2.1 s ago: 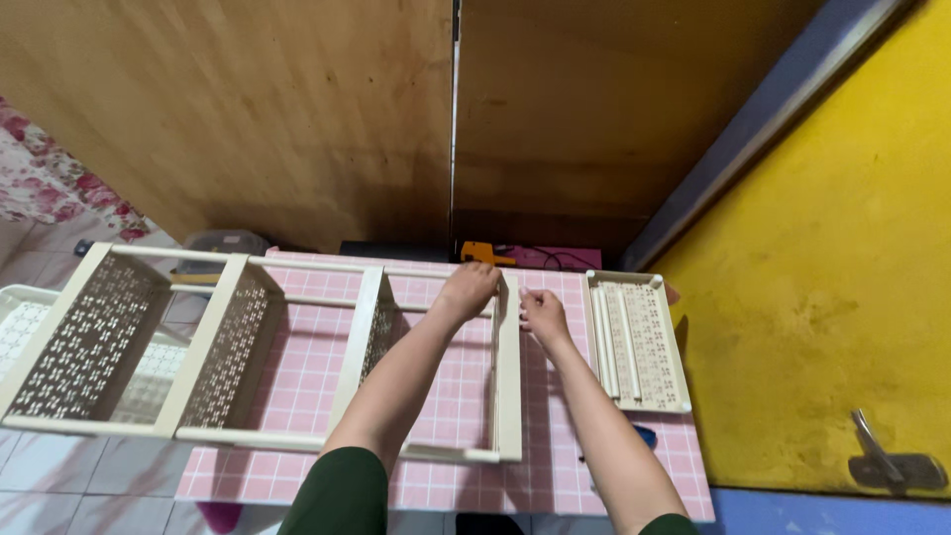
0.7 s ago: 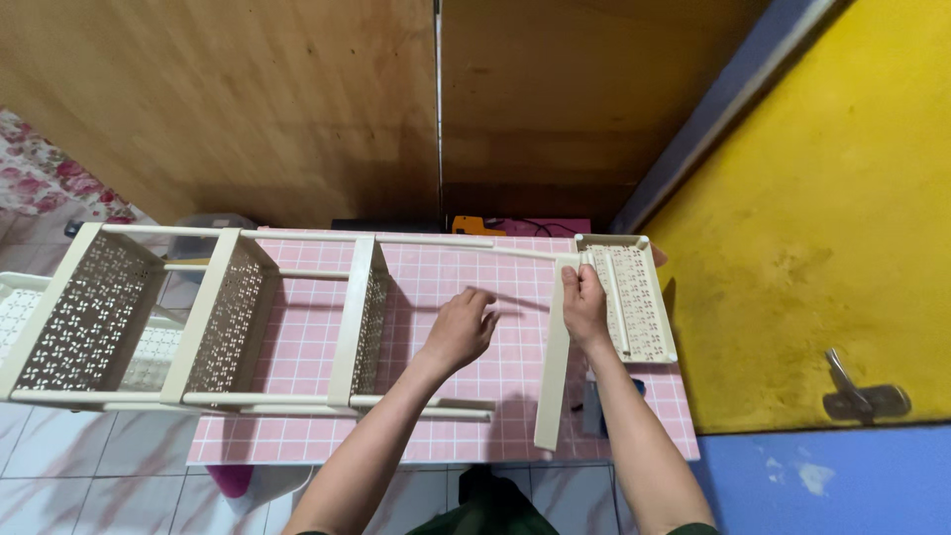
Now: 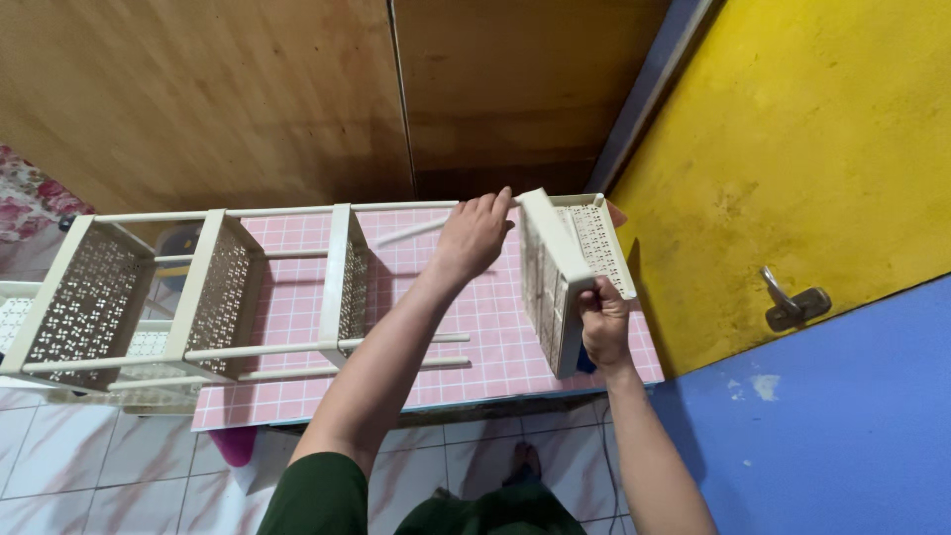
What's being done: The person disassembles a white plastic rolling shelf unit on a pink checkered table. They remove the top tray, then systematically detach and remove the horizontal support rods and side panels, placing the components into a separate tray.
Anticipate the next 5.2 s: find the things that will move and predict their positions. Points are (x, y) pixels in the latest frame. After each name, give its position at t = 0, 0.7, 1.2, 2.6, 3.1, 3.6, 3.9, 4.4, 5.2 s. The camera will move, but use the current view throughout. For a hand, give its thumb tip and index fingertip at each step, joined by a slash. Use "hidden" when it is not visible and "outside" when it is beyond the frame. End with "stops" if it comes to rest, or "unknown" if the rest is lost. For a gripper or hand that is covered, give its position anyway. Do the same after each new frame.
white perforated plastic tray: (553, 282) (556, 231) (555, 214) (579, 250) (579, 250) (583, 246) stops
white plastic support rod: (434, 226) (474, 286) (507, 308) (547, 294) (546, 294) (548, 289) (573, 286) (574, 241) (545, 244)
left hand: (509, 220)/(505, 189) (487, 186)/(493, 222) (511, 243)/(511, 255) (560, 302)/(554, 293) (559, 299)/(552, 290) (558, 288)/(543, 285) (573, 230)/(571, 244) (585, 191)/(574, 204) (551, 281)/(541, 270)
right hand: (581, 290)/(574, 293) (611, 267)/(598, 265) (618, 254)/(610, 238) (627, 298)/(624, 286) (626, 296)/(623, 286) (628, 293)/(629, 282) (598, 336)/(591, 325) (580, 292)/(575, 292) (551, 285)/(552, 287)

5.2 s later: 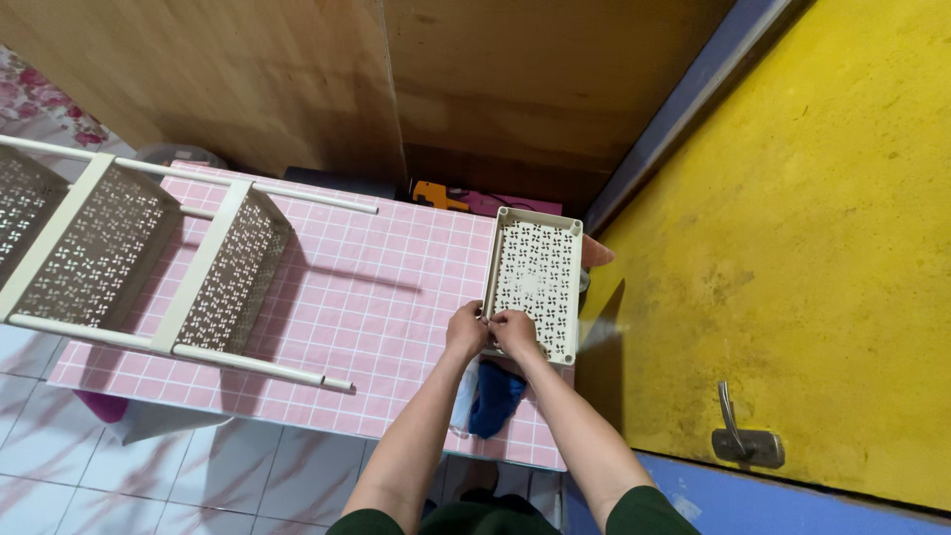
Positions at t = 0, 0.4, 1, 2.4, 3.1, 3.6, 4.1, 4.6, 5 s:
white plastic support rod: (250, 364) (250, 364) (250, 364) (235, 366) (283, 332) (318, 328) (442, 293) (493, 287) (492, 283)
left hand: (485, 320)/(480, 303) (485, 324)/(487, 300) (269, 358)/(270, 342) (222, 359)/(225, 349) (266, 327)/(271, 308) (334, 342)/(339, 330) (445, 324)/(446, 311) (476, 325)/(476, 309) (478, 328)/(477, 309)
right hand: (488, 322)/(490, 323) (499, 305)/(502, 296) (327, 388)/(332, 360) (302, 384)/(318, 371) (314, 383)/(318, 369) (340, 387)/(348, 375) (442, 351)/(443, 351) (492, 331)/(495, 339) (485, 334)/(494, 337)

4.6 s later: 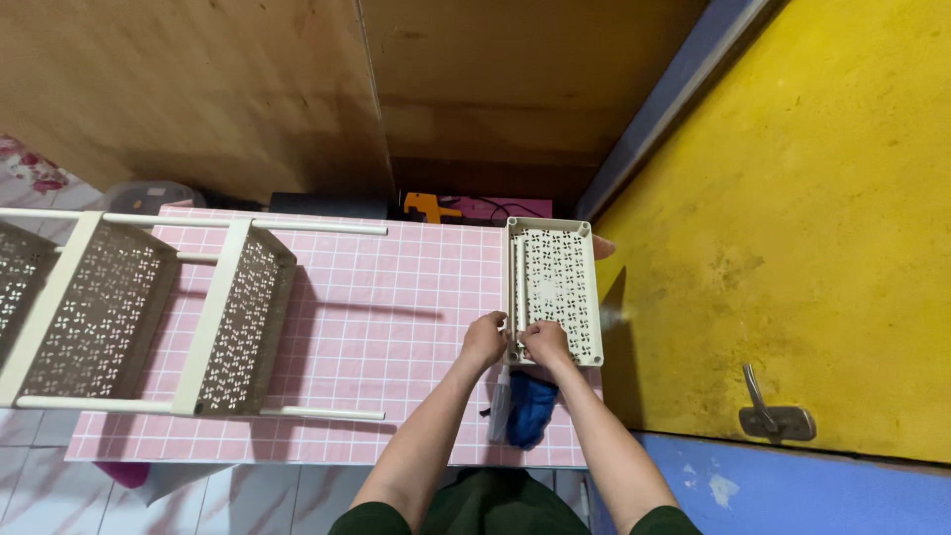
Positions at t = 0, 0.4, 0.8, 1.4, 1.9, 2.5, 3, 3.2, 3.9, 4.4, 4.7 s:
left hand: (506, 330)/(502, 314) (508, 333)/(503, 314) (505, 330)/(500, 311) (434, 302)/(435, 271) (301, 258)/(300, 230) (292, 236)/(304, 227) (295, 233)/(304, 229) (302, 232)/(305, 227) (306, 232)/(306, 227) (305, 230)/(305, 226) (303, 228)/(304, 218)
right hand: (520, 333)/(523, 341) (513, 338)/(522, 339) (516, 337)/(528, 335) (486, 305)/(498, 278) (386, 268)/(392, 242) (345, 235)/(349, 221) (337, 236)/(365, 235) (334, 231)/(367, 242) (337, 234)/(370, 241) (339, 233)/(368, 240) (358, 232)/(372, 225)

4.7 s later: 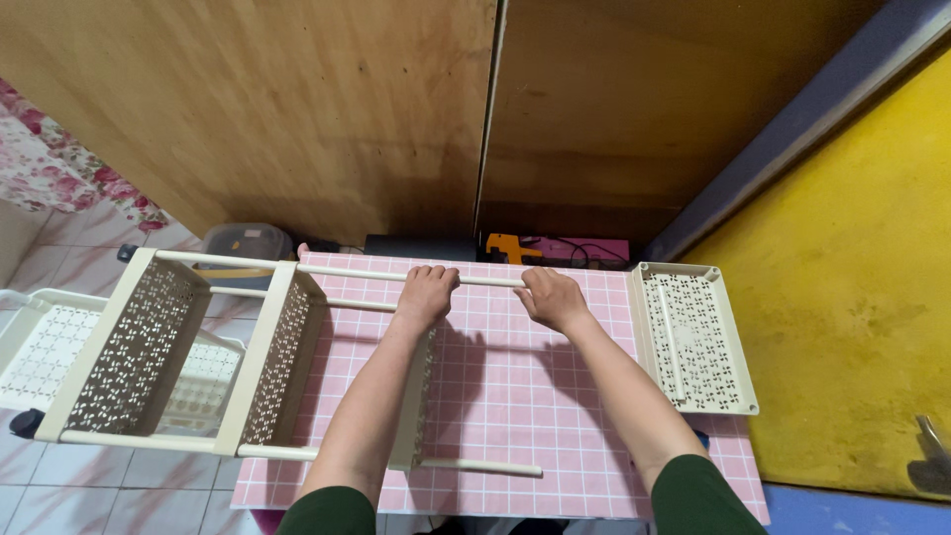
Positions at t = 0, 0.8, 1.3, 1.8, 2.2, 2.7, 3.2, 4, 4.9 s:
white plastic support rod: (498, 282) (590, 306) (668, 338) (655, 347) (653, 346) (658, 351) (682, 357) stops
left hand: (455, 284)/(454, 274) (568, 317)/(561, 313) (644, 373)/(638, 359) (642, 387)/(633, 371) (642, 388)/(633, 371) (648, 392)/(634, 367) (595, 391)/(578, 356) (276, 443)/(247, 425) (288, 329)/(269, 307)
right hand: (516, 291)/(529, 284) (591, 327)/(587, 325) (663, 355)/(665, 354) (651, 361)/(654, 356) (646, 361)/(656, 353) (649, 367)/(658, 353) (587, 375)/(597, 350) (417, 480)/(418, 461) (478, 361)/(475, 364)

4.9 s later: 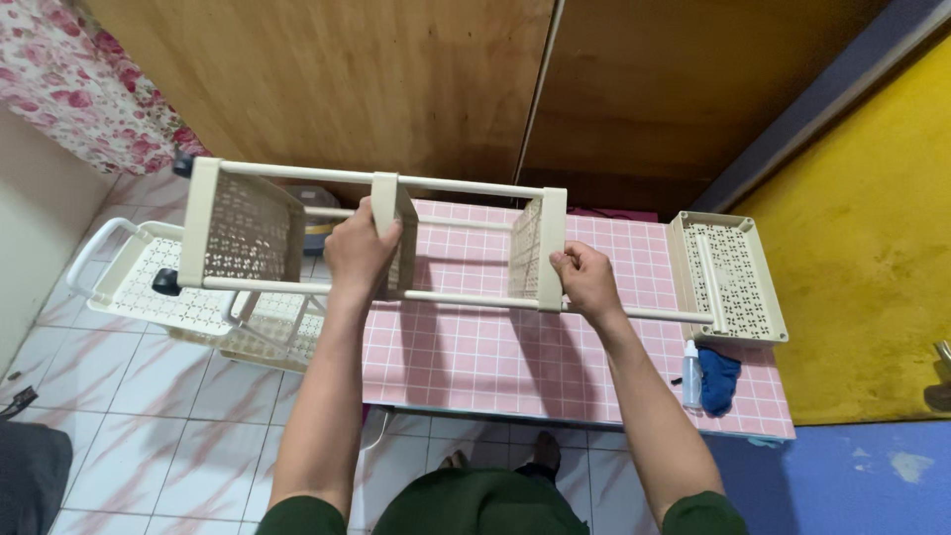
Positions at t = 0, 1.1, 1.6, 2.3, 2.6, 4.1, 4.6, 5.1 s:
white plastic rolling shelf unit: (386, 245) (425, 243) (424, 240) (416, 239) stops
white plastic support rod: (642, 314) (667, 280) (671, 278) (633, 249) (679, 292) (713, 285) (706, 286) (704, 282)
left hand: (395, 220)/(378, 203) (572, 278)/(556, 251) (572, 272)/(574, 247) (603, 284)/(591, 260) (661, 317)/(643, 295) (696, 324)/(690, 312) (704, 332)/(697, 312) (701, 325)/(687, 317)
right hand: (553, 254)/(548, 260) (577, 285)/(583, 267) (579, 277)/(585, 273) (620, 260)/(611, 255) (676, 242)/(658, 236) (687, 329)/(693, 331) (692, 319)/(705, 299) (689, 325)/(687, 303)

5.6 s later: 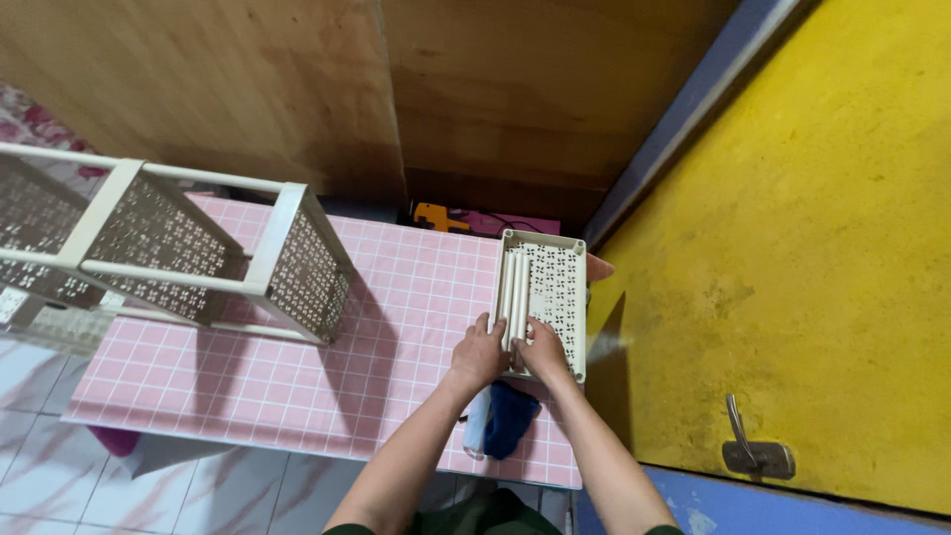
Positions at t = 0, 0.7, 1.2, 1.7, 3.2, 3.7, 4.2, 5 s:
white plastic rolling shelf unit: (146, 245) (146, 245) (145, 243) (140, 248) (159, 235) (139, 232) (209, 251) (184, 268)
left hand: (508, 357)/(502, 319) (288, 296)/(265, 253) (265, 294)/(259, 288) (272, 300)/(262, 287) (298, 185)/(297, 190) (256, 182)/(261, 165) (138, 306)/(91, 290) (169, 258)/(152, 242)
right hand: (516, 340)/(526, 315) (373, 320)/(385, 290) (272, 294)/(296, 262) (292, 296)/(309, 267) (315, 203)/(339, 191) (330, 223)/(340, 209) (332, 340)/(346, 320) (308, 295)/(318, 286)

